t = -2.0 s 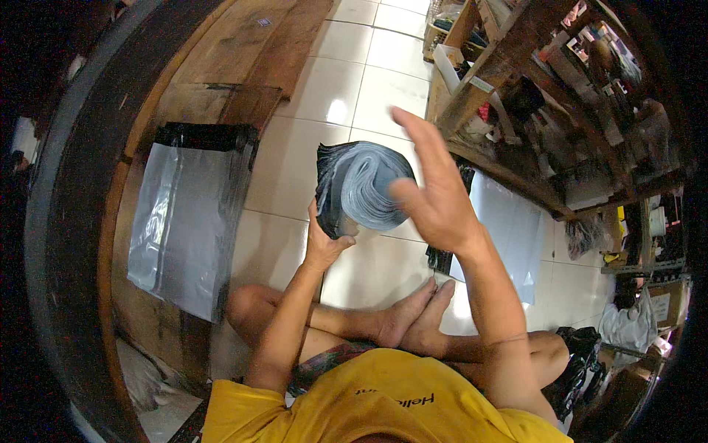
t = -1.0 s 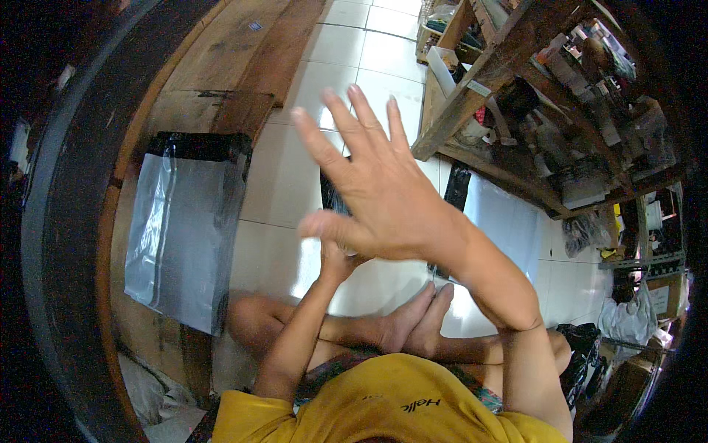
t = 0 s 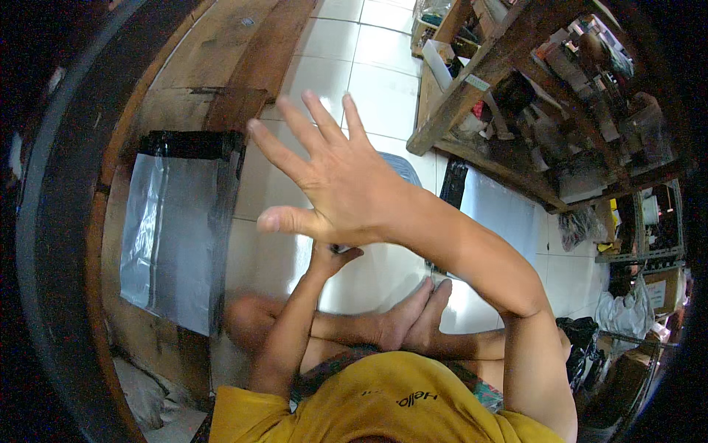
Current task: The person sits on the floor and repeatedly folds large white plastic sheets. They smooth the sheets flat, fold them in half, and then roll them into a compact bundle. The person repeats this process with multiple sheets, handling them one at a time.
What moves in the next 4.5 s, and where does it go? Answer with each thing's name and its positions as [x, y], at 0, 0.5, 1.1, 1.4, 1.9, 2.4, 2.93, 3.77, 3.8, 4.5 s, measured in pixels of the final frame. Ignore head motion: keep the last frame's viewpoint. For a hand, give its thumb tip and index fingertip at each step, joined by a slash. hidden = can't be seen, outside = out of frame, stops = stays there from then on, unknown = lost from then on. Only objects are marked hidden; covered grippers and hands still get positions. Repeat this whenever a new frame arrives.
bundle of white plastic mailer bags with black edge: [389, 177] [342, 205] [361, 206] [372, 203] [380, 199] [374, 210] [374, 209] [388, 210] [389, 209] [338, 196]
left hand: [361, 254]/[348, 226] [367, 256]/[339, 212] [365, 253]/[330, 207] [359, 258]/[333, 211] [361, 249]/[341, 212] [374, 251]/[336, 207] [368, 251]/[332, 210] [344, 241]/[342, 222] [345, 239]/[344, 224] [298, 224]/[294, 221]
right hand: [260, 236]/[257, 118] [303, 230]/[301, 136] [323, 191]/[329, 94] [311, 167]/[326, 52] [277, 237]/[270, 119] [289, 184]/[302, 71] [345, 185]/[370, 78] [410, 253]/[438, 220] [397, 263]/[423, 236] [371, 207]/[383, 195]

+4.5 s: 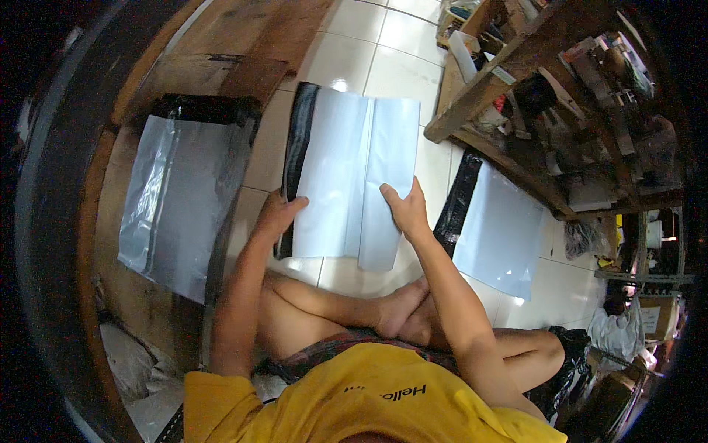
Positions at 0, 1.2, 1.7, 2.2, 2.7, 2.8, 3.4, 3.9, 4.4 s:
bundle of white plastic mailer bags with black edge: [350, 175] [336, 192] [337, 191] [346, 195] [352, 197] [351, 197] [349, 200] [339, 200] [339, 199]
left hand: [306, 200]/[301, 198] [279, 193]/[274, 191] [282, 191]/[280, 189] [271, 189]/[265, 186] [267, 190]/[264, 187] [265, 191]/[261, 188] [261, 189]/[254, 190] [247, 190]/[228, 179] [255, 186]/[235, 171]
right hand: [382, 189]/[394, 178] [342, 203]/[364, 167] [369, 201]/[372, 186] [409, 206]/[437, 199] [403, 207]/[421, 182] [369, 210]/[385, 179] [392, 219]/[419, 200] [401, 203]/[422, 204] [400, 204]/[430, 199]

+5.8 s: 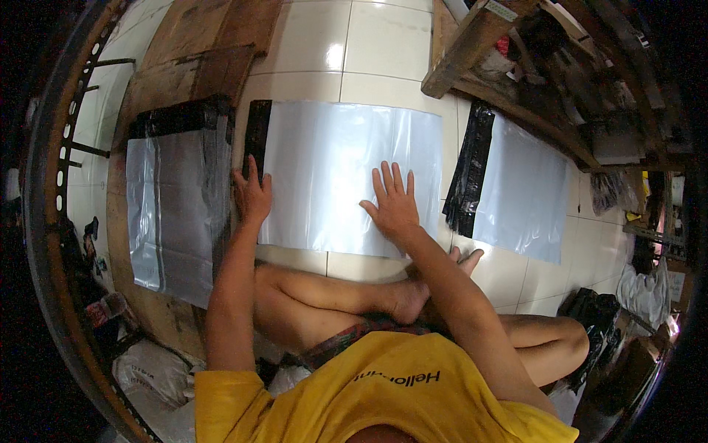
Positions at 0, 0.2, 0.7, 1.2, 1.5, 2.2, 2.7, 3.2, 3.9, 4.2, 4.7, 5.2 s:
left hand: [266, 175]/[248, 153] [265, 174]/[249, 154] [263, 177]/[249, 158] [358, 185]/[352, 159] [391, 225]/[383, 189] [311, 212]/[298, 179] [403, 155]/[393, 126] [313, 123]/[291, 98] [404, 147]/[398, 138] [300, 124]/[288, 116] [366, 145]/[356, 129] [317, 141]/[294, 124]
right hand: [362, 202]/[374, 170] [367, 202]/[384, 169] [384, 225]/[403, 191] [383, 225]/[399, 190] [385, 226]/[399, 191] [395, 160]/[418, 127] [388, 157]/[403, 123] [394, 158]/[408, 122] [403, 153]/[409, 121] [400, 154]/[407, 121] [396, 156]/[408, 123] [393, 201]/[408, 169]

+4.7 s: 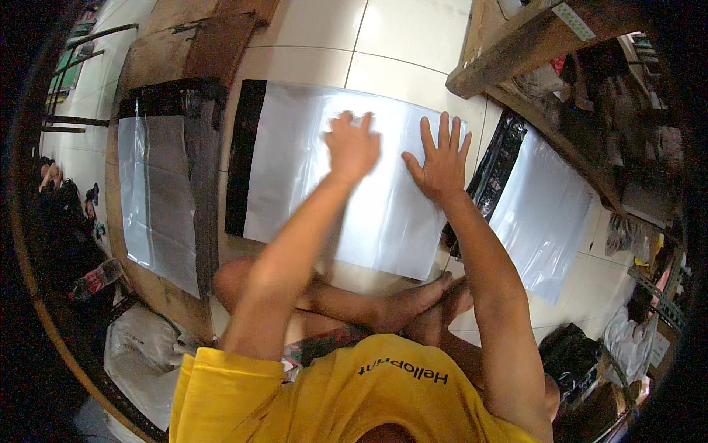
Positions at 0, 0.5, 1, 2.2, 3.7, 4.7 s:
left hand: [374, 138]/[366, 118] [320, 126]/[296, 103] [416, 200]/[411, 184] [282, 207]/[276, 190] [371, 261]/[371, 255] [315, 245]/[320, 237]
right hand: [407, 156]/[427, 120] [394, 205]/[418, 173] [387, 214]/[411, 178] unknown

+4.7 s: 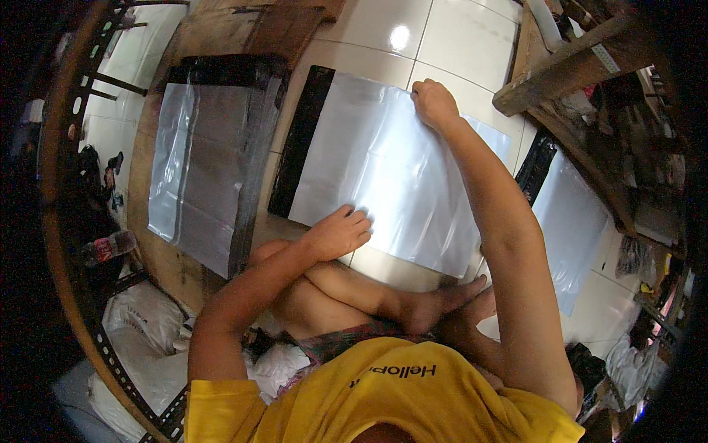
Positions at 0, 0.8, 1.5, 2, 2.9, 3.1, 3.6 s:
bundle of white plastic mailer bags with black edge: [389, 172] [388, 166] [392, 161] [391, 157] [399, 156] [398, 153] [394, 151]
left hand: [356, 238]/[361, 231] [363, 233]/[362, 228] [359, 222]/[361, 218] [335, 209]/[339, 202] [311, 186]/[310, 168] [313, 182]/[311, 160] [303, 165]/[290, 145]
right hand: [414, 95]/[418, 94] [403, 251]/[404, 235] [437, 255]/[438, 237] [453, 254]/[453, 248] [478, 211]/[480, 209] [477, 208]/[479, 197] [456, 220]/[451, 195]

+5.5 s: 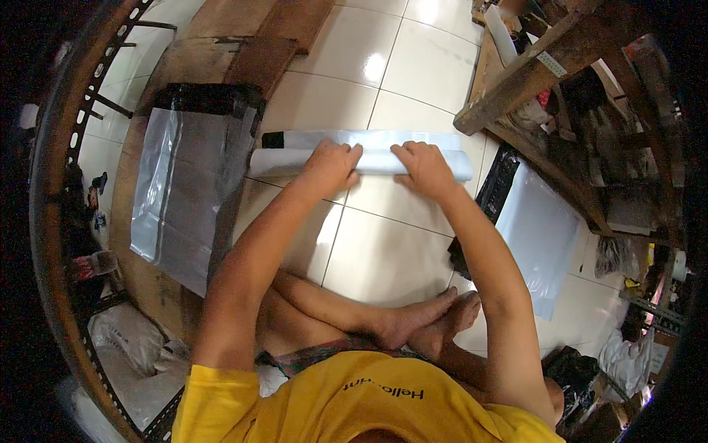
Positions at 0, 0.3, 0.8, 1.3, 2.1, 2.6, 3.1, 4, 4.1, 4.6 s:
bundle of white plastic mailer bags with black edge: [363, 158] [357, 194] [349, 161] [442, 181] [463, 198] [468, 176] [476, 190] [460, 175] [455, 187] [456, 194]
left hand: [348, 174]/[350, 153] [348, 190]/[347, 189] [390, 208]/[347, 180] [408, 241]/[369, 185] [407, 250]/[384, 198] [398, 227]/[380, 193] [409, 241]/[378, 192] [402, 229]/[383, 189] [404, 229]/[390, 186] [410, 233]/[379, 190]
right hand: [397, 178]/[393, 149] [382, 188]/[377, 200] [370, 264]/[390, 203] [377, 281]/[399, 202] [392, 284]/[399, 232] [386, 232]/[403, 210] [401, 266]/[424, 227] [192, 22]/outside [372, 203]/[404, 54] [325, 185]/[401, 5]

